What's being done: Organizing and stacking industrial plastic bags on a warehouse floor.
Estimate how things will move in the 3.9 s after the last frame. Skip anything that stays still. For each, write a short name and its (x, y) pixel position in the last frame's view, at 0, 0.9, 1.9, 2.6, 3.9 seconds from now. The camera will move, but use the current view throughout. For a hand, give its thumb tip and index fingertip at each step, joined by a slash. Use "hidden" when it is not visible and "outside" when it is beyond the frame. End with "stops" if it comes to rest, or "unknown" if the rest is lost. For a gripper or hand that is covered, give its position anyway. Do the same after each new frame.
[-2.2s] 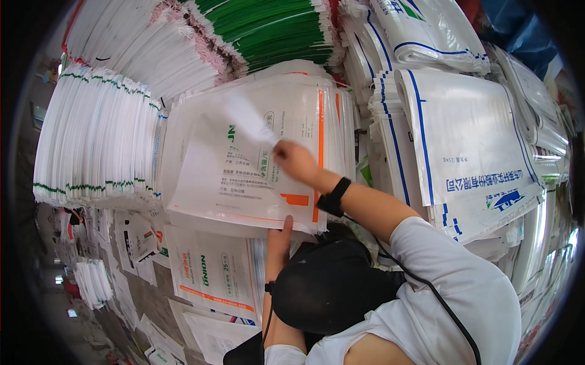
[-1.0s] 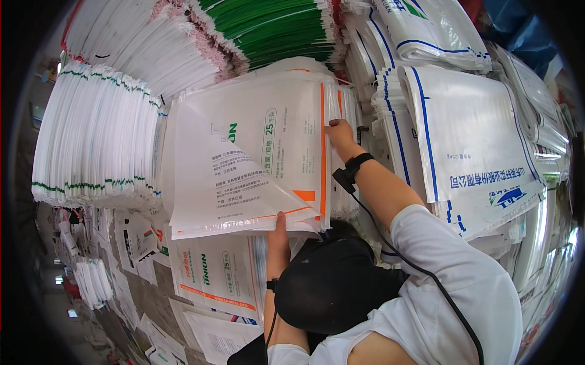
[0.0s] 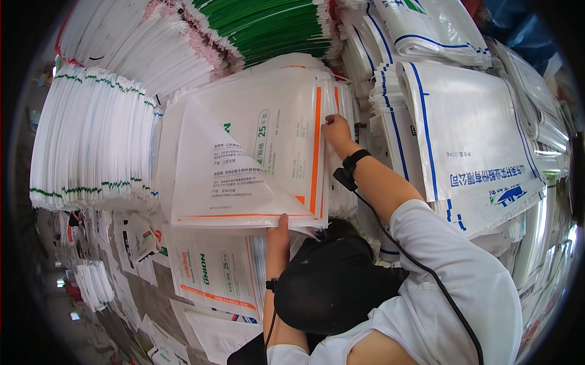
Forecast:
bunch of white UNION bags with orange stripes: (249, 157) (247, 157) (251, 155) (246, 167) (233, 175)
left hand: (284, 215)/(283, 215) (283, 216)/(282, 216) (287, 212)/(283, 209) (295, 212)/(287, 205) (291, 208)/(285, 203)
right hand: (325, 126)/(327, 120) (322, 119)/(324, 112) (316, 128)/(318, 122) (252, 192)/(249, 187) (276, 179)/(269, 165)

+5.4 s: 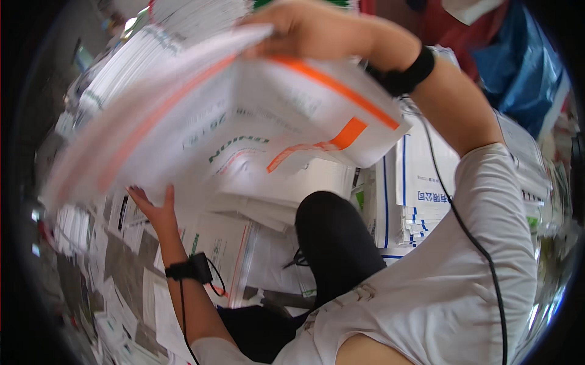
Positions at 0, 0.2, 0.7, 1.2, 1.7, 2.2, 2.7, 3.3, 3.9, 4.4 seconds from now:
bunch of white UNION bags with orange stripes: (233, 123) (176, 160) (131, 263) (190, 316) (202, 309) (208, 312) (214, 312) (203, 310) (172, 260) (199, 253)
left hand: (169, 188)/(133, 190) (138, 219)/(120, 217) (135, 350)/(129, 345) outside outside outside outside outside (131, 251)/(123, 235) (228, 307)/(224, 311)
right hand: (254, 62)/(236, 47) outside/(136, 2) (190, 168)/(194, 153) (232, 257)/(228, 253) (235, 259)/(231, 253) (231, 265)/(232, 261) (227, 272)/(220, 265) (226, 265)/(229, 261) (224, 228)/(226, 229) (242, 233)/(245, 232)

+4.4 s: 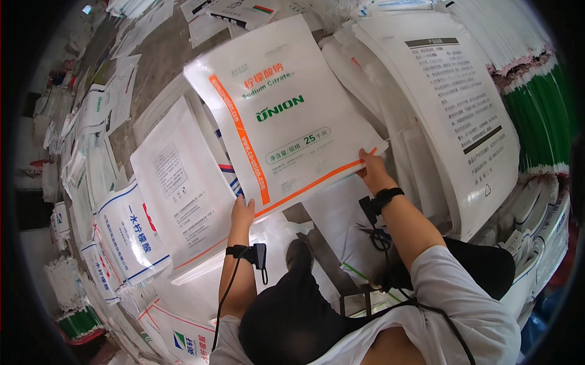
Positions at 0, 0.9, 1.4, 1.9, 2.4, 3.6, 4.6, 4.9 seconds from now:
bunch of white UNION bags with orange stripes: (283, 114) (288, 123) (283, 120) (371, 142) (489, 178) (469, 235) (442, 187) (443, 185)
left hand: (253, 199)/(242, 194) (247, 202)/(240, 201) (267, 203)/(260, 201) (307, 185)/(306, 171) (230, 176)/(230, 176) unknown
right hand: (361, 150)/(360, 150) (362, 148)/(359, 149) (338, 120)/(337, 116) (562, 169)/(565, 143) unknown

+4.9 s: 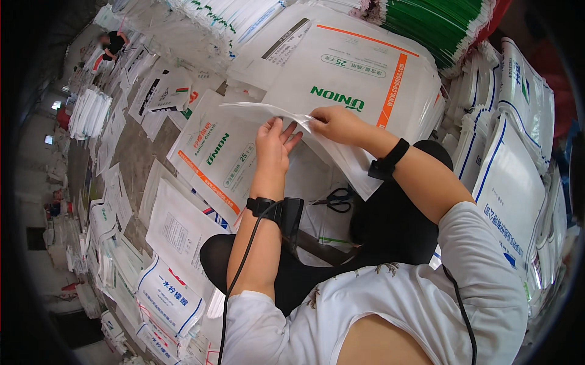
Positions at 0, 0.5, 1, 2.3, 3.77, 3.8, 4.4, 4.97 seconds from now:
bunch of white UNION bags with orange stripes: (306, 132) (316, 144) (309, 133) (307, 132) (317, 142) (317, 141) (316, 125) (316, 140)
left hand: (279, 118)/(280, 118) (303, 126)/(298, 124) (303, 129)/(302, 130) (301, 137)/(292, 129) (311, 144)/(309, 143) (310, 145)/(309, 144) (293, 135)/(294, 131) (290, 134)/(291, 131)
right hand: (312, 125)/(310, 121) (316, 117)/(315, 116) (332, 97)/(329, 91) (338, 94)/(325, 79) (320, 126)/(311, 115) (323, 125)/(313, 114) (386, 108)/(358, 81) (382, 170)/(362, 146)

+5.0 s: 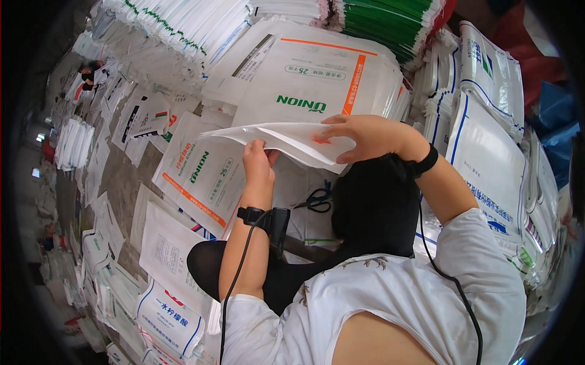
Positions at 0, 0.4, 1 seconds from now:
bunch of white UNION bags with orange stripes: (283, 141) (282, 136) (258, 124)
left hand: (261, 140)/(262, 137) (262, 136)/(264, 133) (219, 148)/(223, 162)
right hand: (345, 158)/(324, 140) (343, 152)/(325, 137) (306, 96)/(304, 90)

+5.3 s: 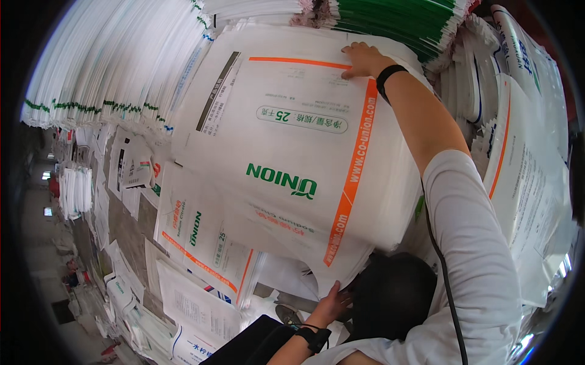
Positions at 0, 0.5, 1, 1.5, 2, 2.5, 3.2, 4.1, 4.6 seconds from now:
bunch of white UNION bags with orange stripes: (292, 160) (291, 171) (217, 332) outside outside (229, 340) (216, 343) (172, 323) (196, 246)
left hand: (340, 284)/(347, 283) (332, 272)/(339, 267) (138, 290)/(112, 278) unknown
right hand: (345, 78)/(346, 53) (355, 93)/(350, 74) unknown

